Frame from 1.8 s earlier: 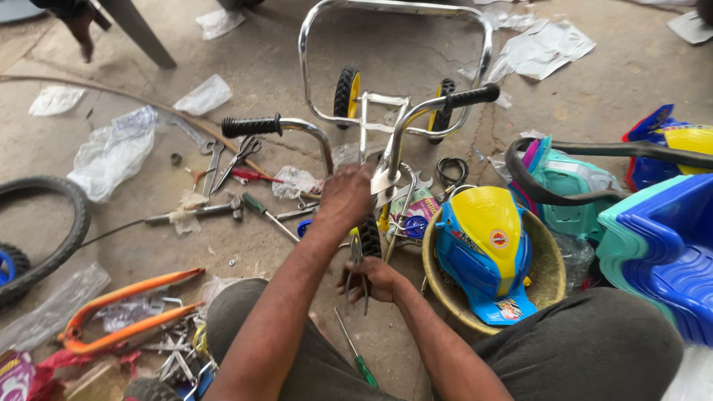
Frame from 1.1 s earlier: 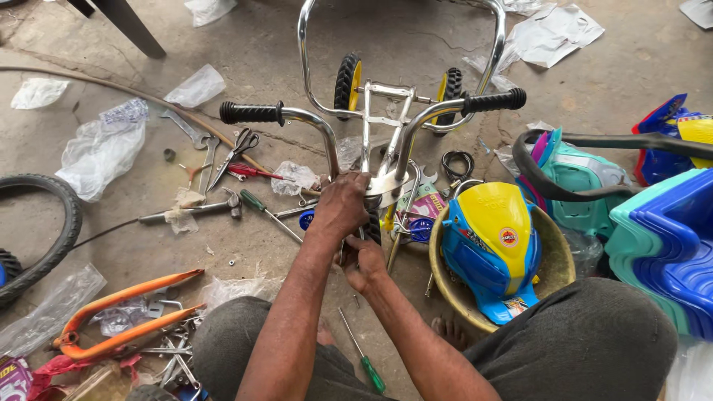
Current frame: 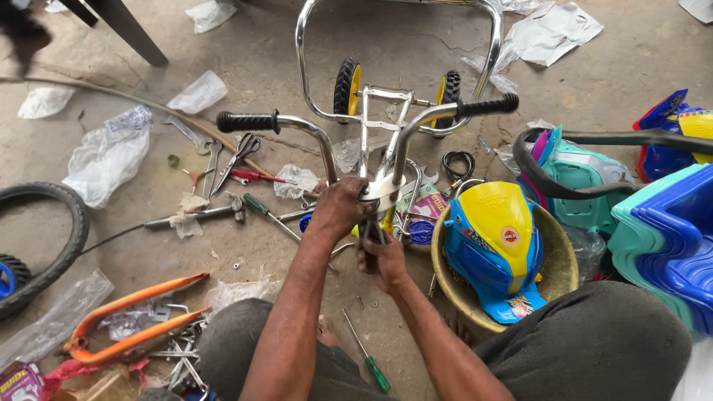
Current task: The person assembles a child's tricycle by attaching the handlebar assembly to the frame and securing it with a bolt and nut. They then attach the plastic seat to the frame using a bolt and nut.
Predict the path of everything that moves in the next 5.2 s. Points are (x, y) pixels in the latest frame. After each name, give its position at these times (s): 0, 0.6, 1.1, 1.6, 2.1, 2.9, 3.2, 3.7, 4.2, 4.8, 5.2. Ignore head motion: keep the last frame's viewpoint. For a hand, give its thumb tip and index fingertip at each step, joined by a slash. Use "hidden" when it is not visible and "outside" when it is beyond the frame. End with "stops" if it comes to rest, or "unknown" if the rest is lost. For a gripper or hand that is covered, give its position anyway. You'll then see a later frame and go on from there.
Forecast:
chrome handlebar assembly with front wheel: (381, 189) (374, 189) (376, 189) (376, 185) (373, 188) (367, 181) (371, 174) (363, 161) (362, 163) (361, 181) (343, 199)
dark metal pliers: (371, 231) (359, 233) (355, 243) (365, 252) (384, 204) (359, 185) (358, 174) (365, 186) (367, 223) (380, 237) (391, 287)
left hand: (368, 205)/(367, 179) (363, 205)/(361, 177) (361, 203)/(360, 182) (364, 204)/(361, 180) (366, 205)/(351, 155) (362, 199)/(346, 150) (362, 195)/(348, 147) (354, 185)/(345, 148) (356, 167)/(348, 165) (354, 171)/(345, 171) (325, 182)/(322, 178)
right hand: (363, 235)/(363, 229) (350, 243)/(350, 238) (349, 245)/(348, 242) (370, 259)/(365, 255) (412, 236)/(404, 199) (391, 223)/(380, 183) (391, 217)/(376, 177) (383, 220)/(380, 193) (371, 253)/(377, 252) (385, 260)/(395, 253) (351, 192)/(353, 172)

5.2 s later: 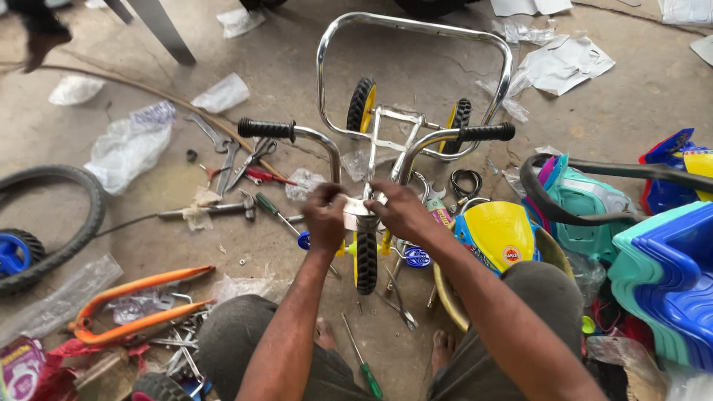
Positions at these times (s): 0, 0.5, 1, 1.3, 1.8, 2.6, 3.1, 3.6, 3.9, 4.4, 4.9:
chrome handlebar assembly with front wheel: (360, 209) (365, 212) (371, 214) (374, 219) (371, 238) (387, 237) (371, 233) (373, 252) (395, 246) (325, 276) (323, 224)
chrome tricycle frame with rear wheels: (393, 129) (393, 129) (391, 136) (395, 136) (396, 150) (393, 150) (385, 145) (388, 152) (391, 140) (400, 125) (401, 134)
left hand: (344, 192)/(342, 189) (352, 177)/(346, 198) (352, 179)/(344, 200) (355, 189)/(349, 207) (354, 205)/(343, 228) (366, 225)/(361, 232) (349, 205)/(340, 229) (354, 200)/(355, 215) (388, 251)/(389, 260) (297, 234)/(301, 245) (310, 209)/(319, 222)
right hand: (368, 204)/(370, 185) (371, 186)/(374, 180) (405, 197)/(401, 197) (384, 178)/(385, 187) (380, 186)/(376, 195) (387, 187)/(389, 194) (375, 181)/(375, 189) (378, 194)/(376, 203) (381, 174)/(383, 186) (395, 149)/(391, 158) (395, 153)/(389, 165)

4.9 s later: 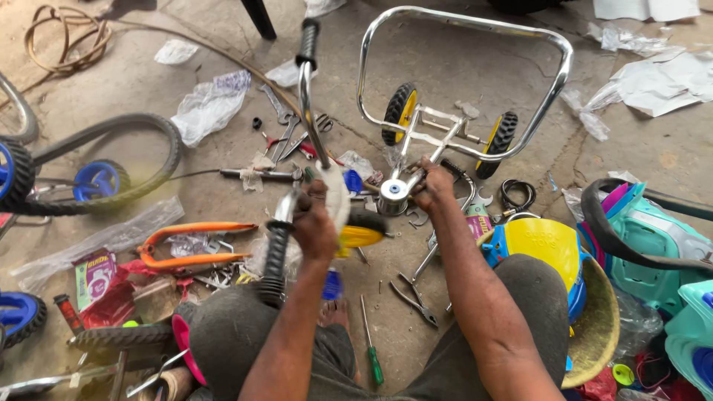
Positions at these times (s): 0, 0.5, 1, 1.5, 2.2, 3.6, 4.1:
chrome handlebar assembly with front wheel: (332, 200) (370, 203) (379, 191) (380, 198) (382, 205) (393, 202) (390, 222)
chrome tricycle frame with rear wheels: (432, 127) (432, 127) (428, 127) (423, 122) (409, 121) (419, 120) (418, 130)
small silver bolt: hidden hidden hidden hidden hidden (420, 196) (441, 201)
left hand: (321, 184)/(330, 199) (363, 191)/(370, 209) (404, 207)/(403, 203) (356, 186)/(376, 196) (342, 190)/(370, 180) (392, 159)/(396, 164) (409, 197)/(406, 204)
right hand: (423, 146)/(414, 156) (420, 155)/(416, 160) (413, 156)/(406, 166) (409, 154)/(408, 162) (409, 174)/(404, 170) (417, 195)/(410, 207) (427, 199)/(420, 207)

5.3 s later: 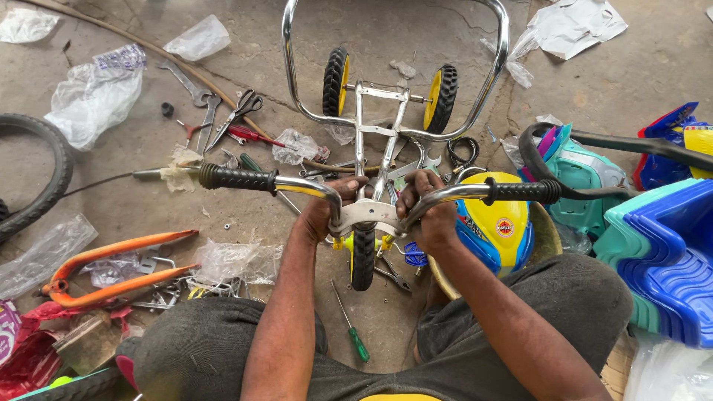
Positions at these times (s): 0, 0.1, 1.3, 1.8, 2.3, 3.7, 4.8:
small silver bolt: hidden hidden (408, 186) (407, 182) (396, 172) hidden hidden
left hand: (354, 183)/(367, 180) (348, 183)/(366, 186) (369, 193)/(372, 194) (368, 199)/(371, 193) (369, 196)/(371, 189) (371, 198)/(369, 189) (380, 190)/(377, 185)
right hand: (422, 174)/(411, 180) (424, 179)/(414, 184) (433, 178)/(420, 183) (431, 176)/(420, 181) (394, 177)/(389, 178) (377, 202)/(372, 199) (433, 273)/(415, 262)

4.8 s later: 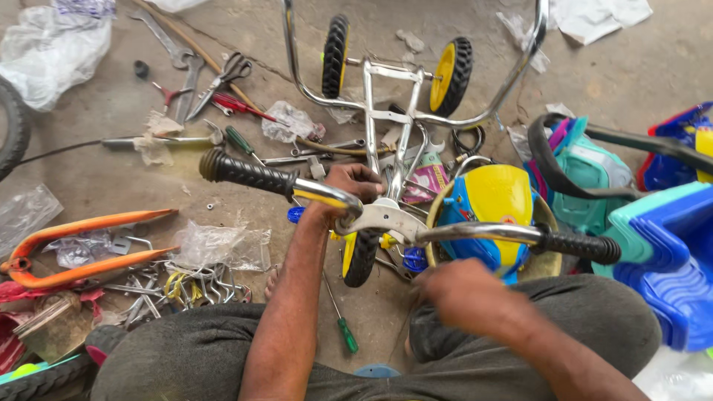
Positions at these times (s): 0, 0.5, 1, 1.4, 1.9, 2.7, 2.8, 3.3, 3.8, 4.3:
chrome handlebar assembly with front wheel: (382, 218) (383, 217) (385, 208) (380, 212) (369, 218) (364, 217) (371, 219) (369, 222) (375, 207) (371, 199)
left hand: (382, 190)/(379, 183) (382, 194)/(385, 188) (378, 190)/(385, 186) (382, 199)/(383, 183) (380, 204)/(382, 180) (366, 186)/(373, 191) (365, 182)/(372, 189) (354, 247)/(370, 250) (353, 211)/(369, 195) (357, 184)/(376, 175)
right hand: (439, 291)/(418, 276) (445, 218)/(450, 210) (436, 199)/(436, 190) (413, 208)/(418, 203) (406, 220)/(409, 222) (386, 218)/(386, 208) (392, 218)/(389, 206) (397, 213)/(402, 211) (400, 201)/(405, 202) (386, 195)/(391, 195)

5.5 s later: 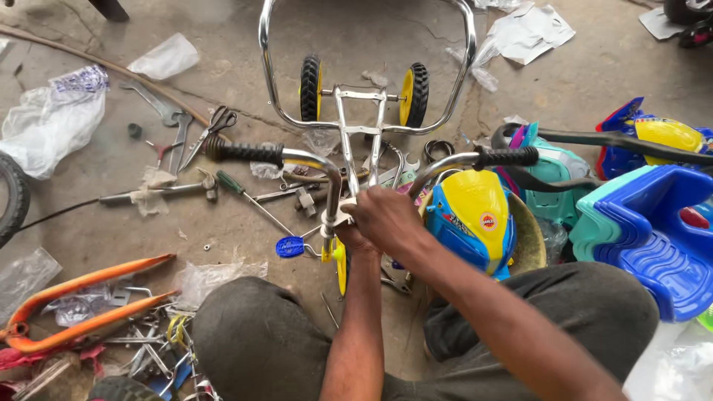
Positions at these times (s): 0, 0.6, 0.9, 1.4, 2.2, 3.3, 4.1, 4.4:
chrome handlebar assembly with front wheel: (352, 209) (352, 207) (351, 206) (344, 205) (344, 210) (336, 210) (334, 215) (336, 208)
dark metal pliers: (396, 283) (402, 293) (406, 299) (413, 309) (410, 144) (370, 187) (369, 162) (364, 181)
left hand: (324, 203)/(348, 189) (316, 196)/(342, 195) (332, 193)/(342, 192) (312, 191)/(328, 183) (322, 196)/(332, 202) (309, 208)/(326, 196) (303, 207)/(322, 201) (309, 199)/(326, 197)
right hand: (358, 211)/(369, 212) (383, 274)/(381, 268) (377, 272)/(377, 264) (426, 302)/(423, 292) (396, 162)/(396, 157) (380, 186)/(375, 170) (379, 182)/(383, 167) (378, 192)/(373, 174)

